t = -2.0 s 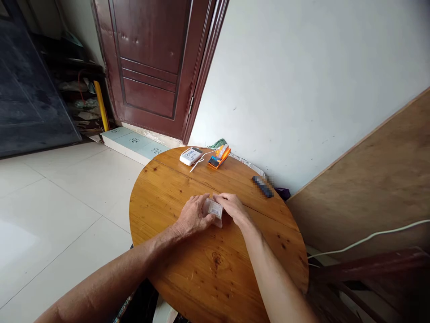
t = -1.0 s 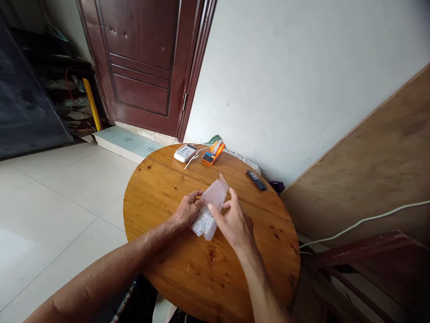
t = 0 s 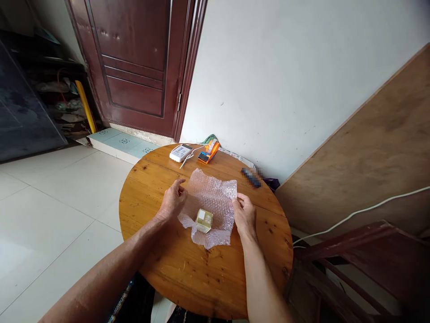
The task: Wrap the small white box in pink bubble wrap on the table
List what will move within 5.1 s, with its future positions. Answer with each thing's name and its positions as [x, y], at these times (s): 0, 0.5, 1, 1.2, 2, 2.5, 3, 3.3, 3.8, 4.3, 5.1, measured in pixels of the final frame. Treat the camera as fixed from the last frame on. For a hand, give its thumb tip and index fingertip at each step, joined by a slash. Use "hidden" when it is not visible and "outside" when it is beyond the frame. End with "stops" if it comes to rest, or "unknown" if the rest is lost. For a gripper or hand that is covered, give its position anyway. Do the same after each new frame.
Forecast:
pink bubble wrap sheet: [209, 205] [206, 196] [205, 209] [207, 212] [206, 213] [205, 213] [203, 208] [202, 210] [201, 209] [205, 214] [205, 218]
small white and gold box: [204, 220] [203, 221] [232, 213] [251, 220] [254, 218] [254, 218] [254, 218] [246, 215] [226, 209] [216, 202] [206, 207]
left hand: [185, 193]/[186, 181] [191, 211]/[202, 205] [208, 229]/[212, 212] [211, 245]/[209, 218] [209, 228]/[205, 205] [202, 228]/[199, 199] [213, 256]/[220, 221] [212, 255]/[219, 223] [211, 254]/[221, 223] [199, 218]/[203, 205] [197, 227]/[202, 198]
right hand: [232, 198]/[232, 194] [204, 220]/[202, 204] [229, 217]/[230, 205] [249, 220]/[255, 209] [219, 210]/[217, 200] [218, 210]/[220, 202] [222, 209]/[219, 205] [232, 208]/[234, 198] [222, 214]/[222, 200] [216, 204]/[216, 198] [207, 216]/[206, 201]

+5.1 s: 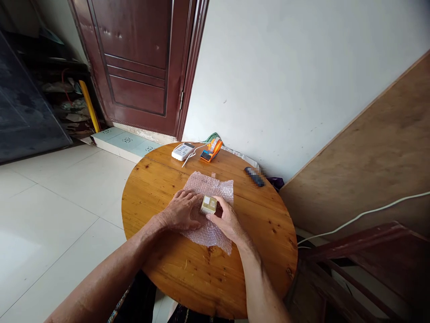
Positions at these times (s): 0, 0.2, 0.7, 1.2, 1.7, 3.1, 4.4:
pink bubble wrap sheet: [208, 217] [206, 216] [207, 216] [212, 201] [212, 198] [211, 193] [217, 192]
left hand: [199, 226]/[205, 197] [199, 226]/[204, 197] [191, 232]/[200, 212] [197, 214]/[200, 216] [204, 201]/[202, 197] [204, 203]/[202, 206] [203, 208]/[206, 207]
right hand: [210, 215]/[209, 200] [209, 214]/[209, 201] [208, 214]/[208, 197] [211, 209]/[211, 195] [219, 203]/[220, 207] [207, 209]/[205, 212] [205, 213]/[202, 204]

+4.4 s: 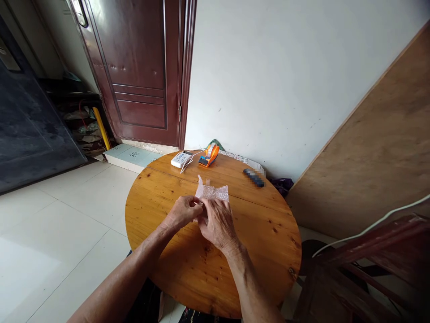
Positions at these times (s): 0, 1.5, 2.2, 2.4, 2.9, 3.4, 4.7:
left hand: [198, 209]/[201, 208] [206, 217]/[208, 213] [210, 216]/[208, 206] [203, 213]/[206, 204] [204, 213]/[204, 208] [203, 214]/[206, 197] [204, 215]/[213, 205]
right hand: [201, 214]/[198, 206] [219, 214]/[225, 199] [210, 203]/[211, 195] [209, 213]/[208, 197] [212, 213]/[210, 194] [214, 202]/[211, 192] [206, 193]/[208, 193]

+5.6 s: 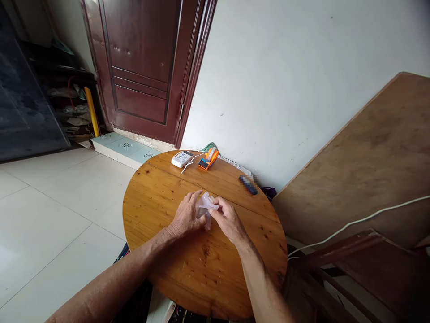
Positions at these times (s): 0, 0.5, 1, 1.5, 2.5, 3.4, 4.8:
pink bubble wrap sheet: [206, 208] [204, 217] stops
left hand: [203, 216]/[202, 193] [203, 217]/[203, 209] [204, 217]/[202, 212] [206, 213]/[202, 198] [206, 210]/[201, 200] [202, 210]/[200, 204] [201, 210]/[200, 207]
right hand: [211, 210]/[211, 210] [208, 220]/[205, 218] [206, 219]/[205, 214] [207, 208]/[207, 211] [214, 208]/[214, 205] [209, 208]/[203, 210] [202, 219]/[203, 207]

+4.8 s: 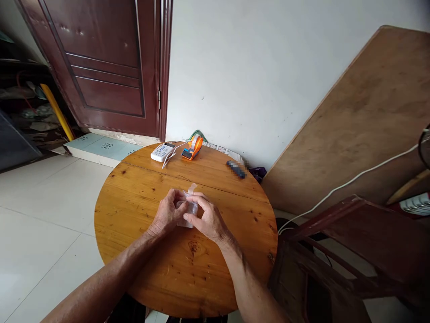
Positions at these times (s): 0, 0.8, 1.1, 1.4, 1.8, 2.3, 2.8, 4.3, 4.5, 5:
pink bubble wrap sheet: [187, 210] [194, 211] stops
left hand: [186, 204]/[186, 201] [189, 203]/[186, 190] [191, 206]/[193, 201] [190, 205]/[193, 200] [191, 205]/[192, 200] [192, 204]/[192, 199] [190, 211]/[192, 200] [191, 207]/[192, 199] stops
right hand: [187, 214]/[187, 201] [192, 202]/[192, 196] [197, 197]/[194, 195] [195, 190]/[193, 193] [195, 190]/[192, 185] [197, 195]/[193, 188] [198, 197]/[192, 197] [210, 214]/[196, 209] [208, 210]/[194, 202] [202, 214]/[192, 203]

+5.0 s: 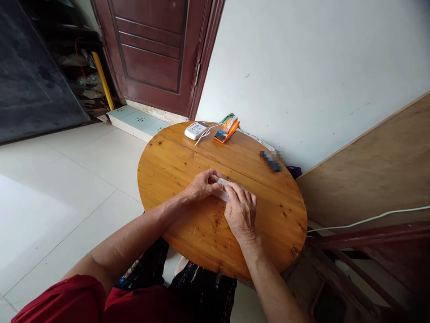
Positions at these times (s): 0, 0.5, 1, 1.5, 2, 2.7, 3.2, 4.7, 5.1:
pink bubble wrap sheet: [223, 188] [223, 189] [223, 188] [222, 190] [223, 189] [223, 189] [223, 188] hidden [232, 183]
right hand: [230, 196]/[222, 183] [231, 194]/[223, 184] [231, 193]/[223, 185] [231, 192]/[223, 185] [231, 195]/[222, 188] [242, 195]/[235, 183] [234, 189]/[236, 180] [231, 175]/[240, 170] [243, 182]/[240, 184]

